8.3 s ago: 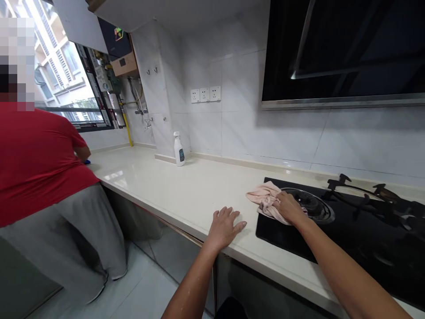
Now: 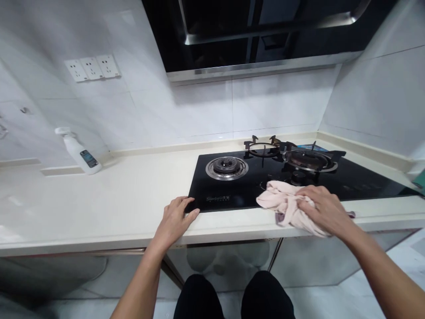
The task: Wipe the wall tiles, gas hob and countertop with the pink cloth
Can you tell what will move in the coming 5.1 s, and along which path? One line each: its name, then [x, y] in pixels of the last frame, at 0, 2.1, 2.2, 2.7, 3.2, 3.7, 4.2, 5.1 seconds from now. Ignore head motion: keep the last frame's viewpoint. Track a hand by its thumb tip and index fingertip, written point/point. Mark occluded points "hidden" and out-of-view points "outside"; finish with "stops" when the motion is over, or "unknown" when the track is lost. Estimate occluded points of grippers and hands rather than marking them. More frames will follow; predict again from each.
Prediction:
pink cloth with purple pattern: [291, 206] hidden [290, 167] [235, 179] [229, 187] [239, 186] [253, 211] [283, 206]

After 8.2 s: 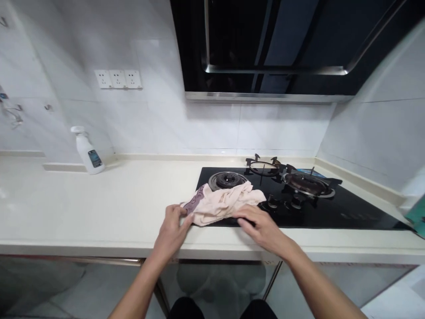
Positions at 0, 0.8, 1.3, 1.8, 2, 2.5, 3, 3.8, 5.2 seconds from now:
pink cloth with purple pattern: [222, 203] [221, 203] [231, 197] [232, 199] [230, 197] [231, 197] [229, 199] [224, 200] [226, 199]
left hand: [191, 215]/[188, 214] [251, 184]/[248, 185] [254, 178]/[255, 179] [254, 180]/[256, 183] [254, 179]/[255, 181] [254, 179]/[255, 182] [255, 181]/[256, 184] [255, 185]/[255, 179] [257, 185]/[256, 183]
right hand: [241, 219]/[233, 219] [319, 215]/[313, 212] stops

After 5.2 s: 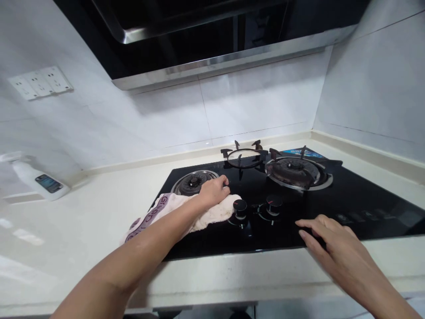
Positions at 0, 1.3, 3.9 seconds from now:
pink cloth with purple pattern: [185, 215] [180, 213] [176, 280]
left hand: [226, 188]/[227, 184] [222, 214]/[225, 200] outside/[167, 301]
right hand: [301, 233]/[295, 225] [301, 230]/[296, 224] [187, 292]/[189, 275]

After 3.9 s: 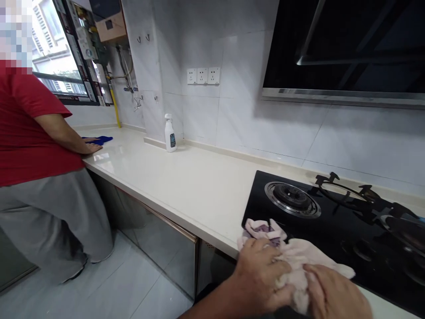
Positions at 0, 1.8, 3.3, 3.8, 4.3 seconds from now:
pink cloth with purple pattern: [292, 260] [393, 317] outside [380, 312] [323, 284]
left hand: [296, 292]/[291, 271] outside outside unknown
right hand: [299, 276]/[295, 263] outside/[416, 318] outside unknown

